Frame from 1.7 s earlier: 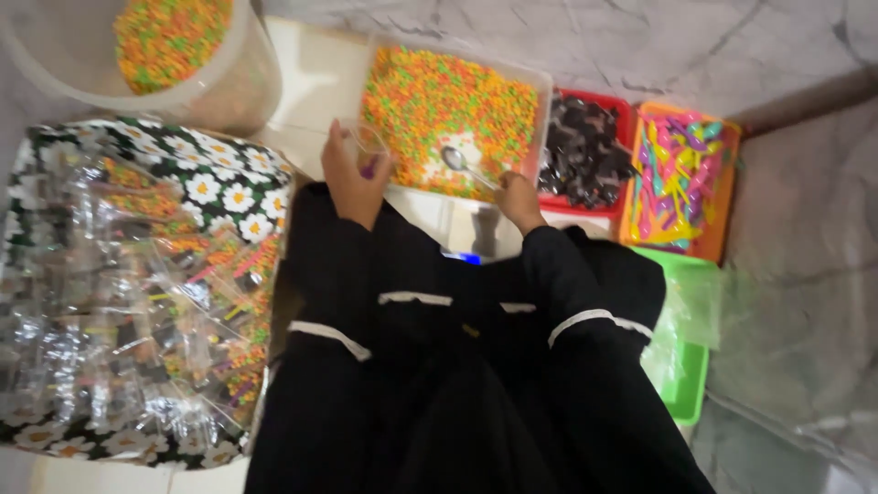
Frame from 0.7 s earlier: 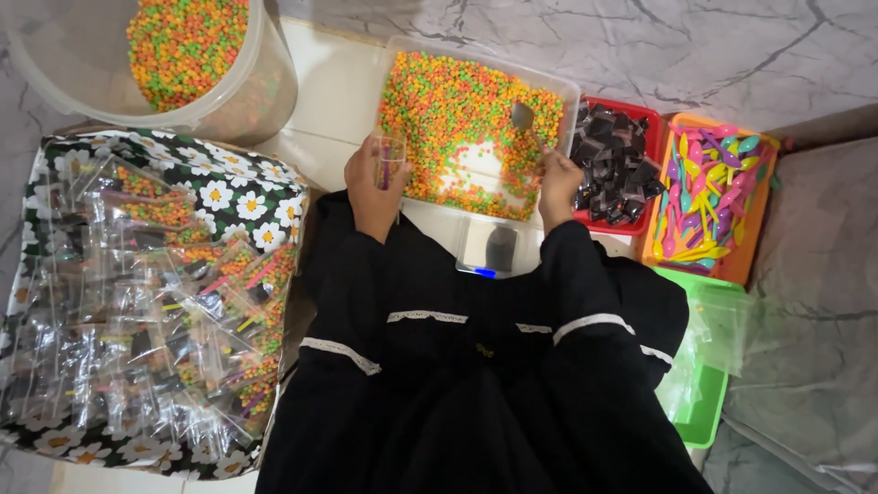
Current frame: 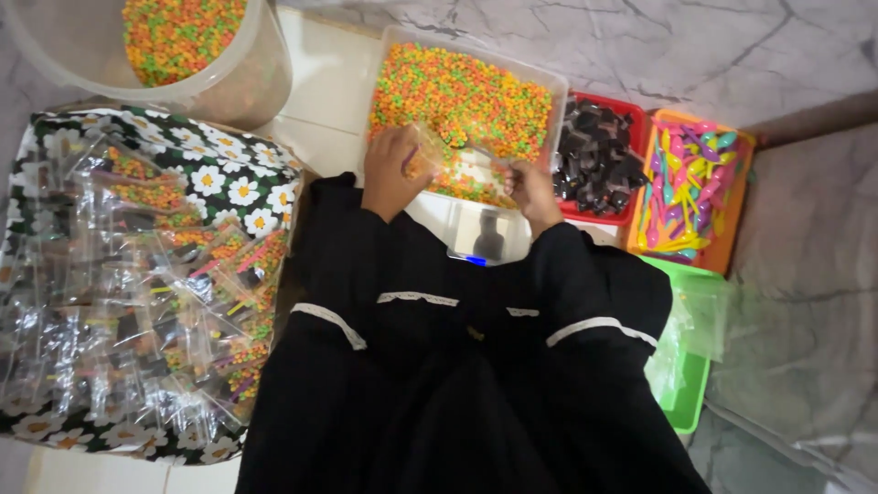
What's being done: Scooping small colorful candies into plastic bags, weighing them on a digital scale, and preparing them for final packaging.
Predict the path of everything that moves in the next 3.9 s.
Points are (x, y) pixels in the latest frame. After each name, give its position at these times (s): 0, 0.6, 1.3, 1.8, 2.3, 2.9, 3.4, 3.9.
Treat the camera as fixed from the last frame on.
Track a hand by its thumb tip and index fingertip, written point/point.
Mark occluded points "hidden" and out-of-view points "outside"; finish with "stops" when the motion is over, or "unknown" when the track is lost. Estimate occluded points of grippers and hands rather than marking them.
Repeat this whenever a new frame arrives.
metal spoon: (480, 151) (528, 148) (530, 129) (488, 164) (488, 173) (520, 146) (529, 132) (484, 186)
small clear plastic candy bag: (420, 155) (467, 141) (443, 127) (382, 128) (403, 125) (460, 138) (428, 124) (404, 129)
left hand: (438, 174)/(416, 124) (474, 171)/(471, 114) (457, 142)/(434, 94) (404, 134)/(357, 92) (420, 147)/(397, 95) (478, 166)/(469, 109) (437, 142)/(428, 99) (409, 146)/(389, 103)
right hand: (512, 160)/(512, 165) (576, 156)/(575, 163) (575, 150)/(562, 140) (517, 164)/(506, 163) (515, 163)/(512, 170) (569, 143)/(560, 146) (561, 147)/(552, 141) (508, 187)/(500, 186)

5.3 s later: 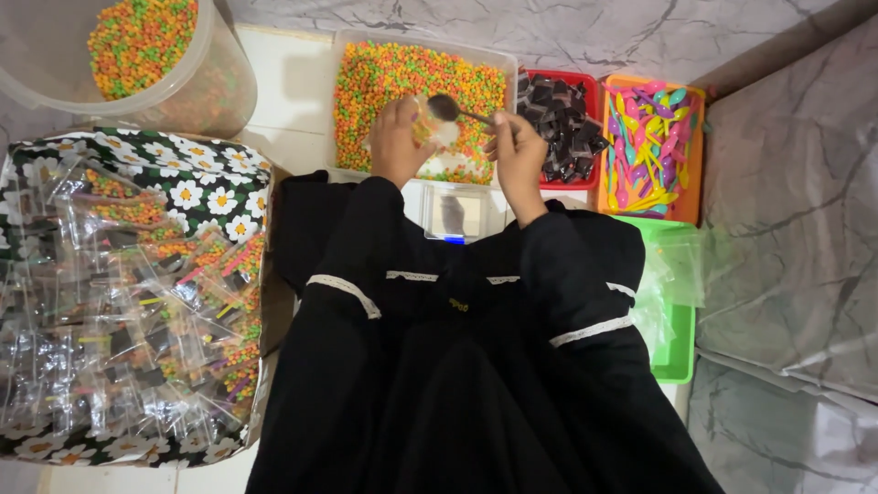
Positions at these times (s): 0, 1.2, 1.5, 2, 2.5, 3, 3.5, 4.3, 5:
metal spoon: (468, 117) (437, 141) (460, 116) (452, 104) (457, 163) (422, 165) (470, 120) (481, 167) (461, 165)
small clear plastic candy bag: (425, 126) (346, 127) (381, 130) (393, 120) (339, 112) (342, 118) (390, 122) (389, 126) (448, 154)
left hand: (437, 149)/(413, 101) (370, 139)/(332, 101) (405, 150)/(371, 107) (413, 135)/(380, 94) (364, 126)/(324, 88) (366, 130)/(324, 92) (405, 141)/(377, 96) (406, 138)/(379, 100) (459, 170)/(444, 114)
right hand: (501, 118)/(496, 117) (476, 145)/(467, 143) (502, 115)/(500, 119) (502, 116)/(492, 108) (487, 169)/(479, 169) (453, 171)/(449, 168) (513, 133)/(501, 132) (510, 168)/(505, 168) (479, 153)/(482, 138)

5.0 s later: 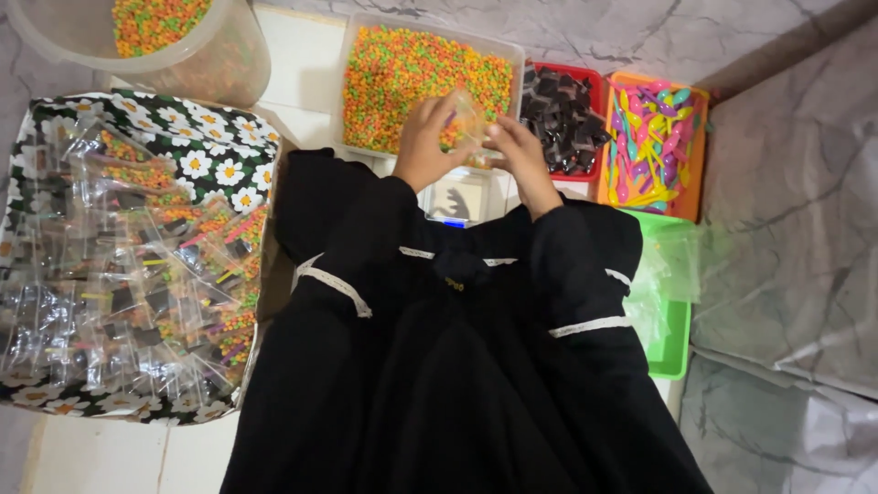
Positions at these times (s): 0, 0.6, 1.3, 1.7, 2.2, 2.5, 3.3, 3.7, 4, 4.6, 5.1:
metal spoon: (473, 144) (452, 134) stops
small clear plastic candy bag: (465, 125) (492, 158) (475, 191) (466, 192) (466, 192) (466, 192) (466, 192) (466, 192) (483, 201) (504, 203) (509, 205)
left hand: (472, 148)/(462, 91) (501, 182)/(491, 112) (488, 247)/(475, 226) (490, 243)/(462, 235) (482, 240)/(455, 240) (478, 242)/(455, 241) (472, 254)/(455, 243) (464, 255)/(453, 236) (475, 233)/(473, 187) (513, 232)/(511, 172) (519, 229)/(518, 177)
right hand: (493, 133)/(496, 121) (509, 155)/(509, 152) (500, 191)/(506, 188) (495, 200)/(516, 180) (501, 217)/(506, 208) (504, 228)/(503, 238) (503, 205)/(503, 195) (495, 203)/(494, 197) (500, 204)/(502, 197) (514, 210)/(517, 197) (527, 201)/(530, 201)

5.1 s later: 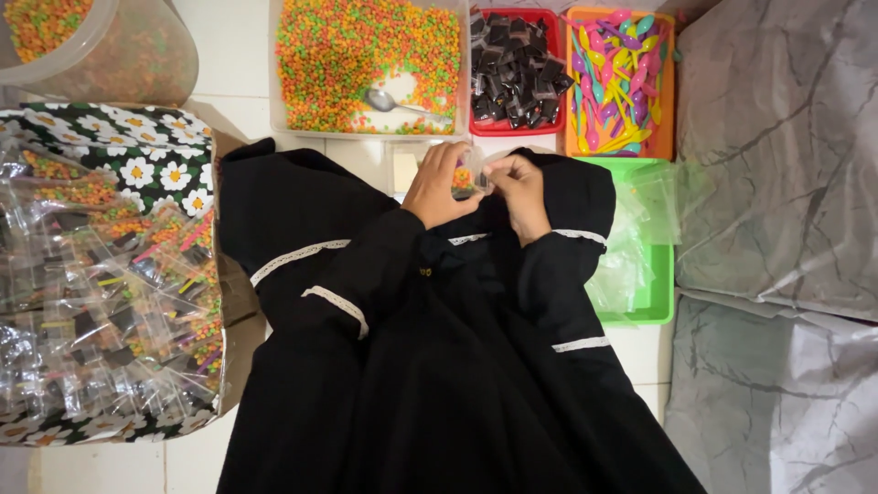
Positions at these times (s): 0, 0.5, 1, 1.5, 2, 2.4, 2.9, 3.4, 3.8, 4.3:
small clear plastic candy bag: (466, 176) (482, 168) (450, 157) (439, 135) (438, 128) (437, 123) (423, 142) (426, 158) (433, 167) (431, 168)
small dark chocolate sachet: hidden hidden hidden hidden (535, 113) (515, 104) (494, 133) (478, 144) (465, 154) (454, 160)
left hand: (481, 200)/(471, 145) (490, 194)/(484, 131) (468, 176)/(448, 117) (458, 160)/(432, 103) (454, 153)/(430, 99) (455, 145)/(437, 91) (446, 162)/(424, 107) (446, 180)/(430, 124) (447, 195)/(434, 135) (449, 198)/(431, 134)
right hand: (487, 169)/(490, 168) (501, 169)/(513, 162) (535, 138)/(539, 132) (504, 118)/(517, 103) (527, 111)/(530, 109) (521, 115)/(523, 90) (495, 131)/(491, 119) (493, 129)/(487, 125) (466, 152)/(468, 130) (462, 152)/(470, 133)

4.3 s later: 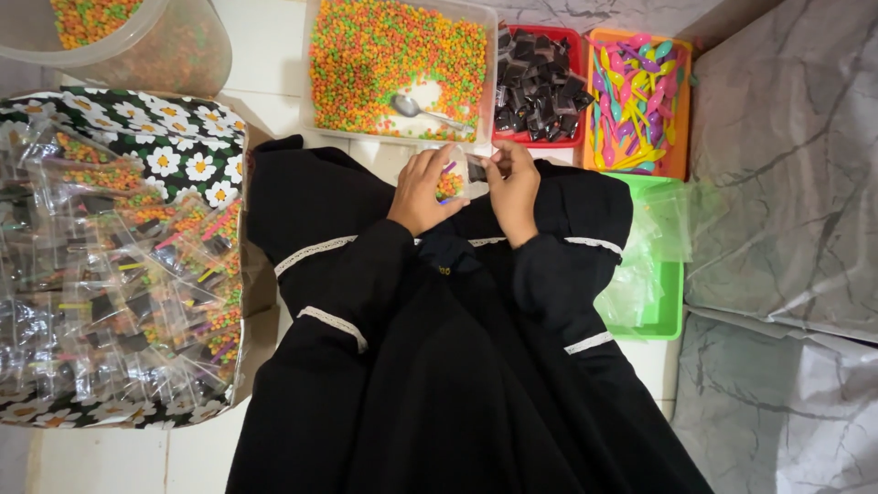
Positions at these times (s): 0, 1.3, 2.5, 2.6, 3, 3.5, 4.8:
small clear plastic candy bag: (453, 177) (453, 183) (466, 195) (466, 195) (469, 187) (470, 186) (327, 142)
small dark chocolate sachet: (476, 170) (457, 179) (478, 186) (478, 186) (476, 175) (478, 176) (326, 122)
left hand: (468, 207)/(455, 144) (462, 202)/(451, 146) (473, 175)/(471, 167) (473, 175)/(472, 167) (471, 166)/(467, 157) (473, 165)/(470, 160) (309, 124)/(304, 118)
right hand: (484, 163)/(494, 144) (463, 190)/(470, 146) (481, 178)/(480, 173) (481, 177)/(481, 172) (482, 180)/(488, 161) (490, 175)/(491, 169) (507, 191)/(507, 186)

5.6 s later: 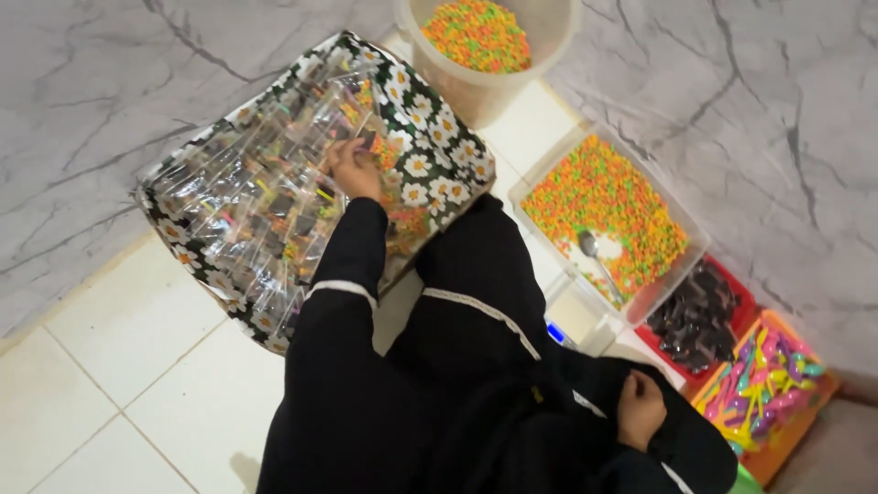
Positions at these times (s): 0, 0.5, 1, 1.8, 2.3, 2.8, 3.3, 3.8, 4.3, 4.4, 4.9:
small clear plastic candy bag: (377, 148) (378, 137) (379, 159) (393, 148) (384, 126) (370, 116) (369, 117) (369, 117) (369, 117) (369, 117) hidden
left hand: (358, 160)/(365, 145) (366, 140)/(363, 124) (489, 182)/(493, 167) (421, 145)/(408, 147) (414, 150)/(405, 129) (387, 146)/(375, 115) (417, 169)/(384, 142) (431, 170)/(398, 140) (463, 173)/(432, 144) (480, 173)/(448, 146) (510, 246)/(501, 217)
right hand: (632, 378)/(635, 372) (633, 374)/(634, 369) (632, 372)/(636, 368) (638, 368)/(641, 362) (638, 366)/(640, 360) (635, 365)/(636, 359) (635, 366)/(637, 361) (633, 366)/(635, 360) (632, 369)/(634, 363) (632, 370)/(634, 363) (673, 394)/(675, 395)

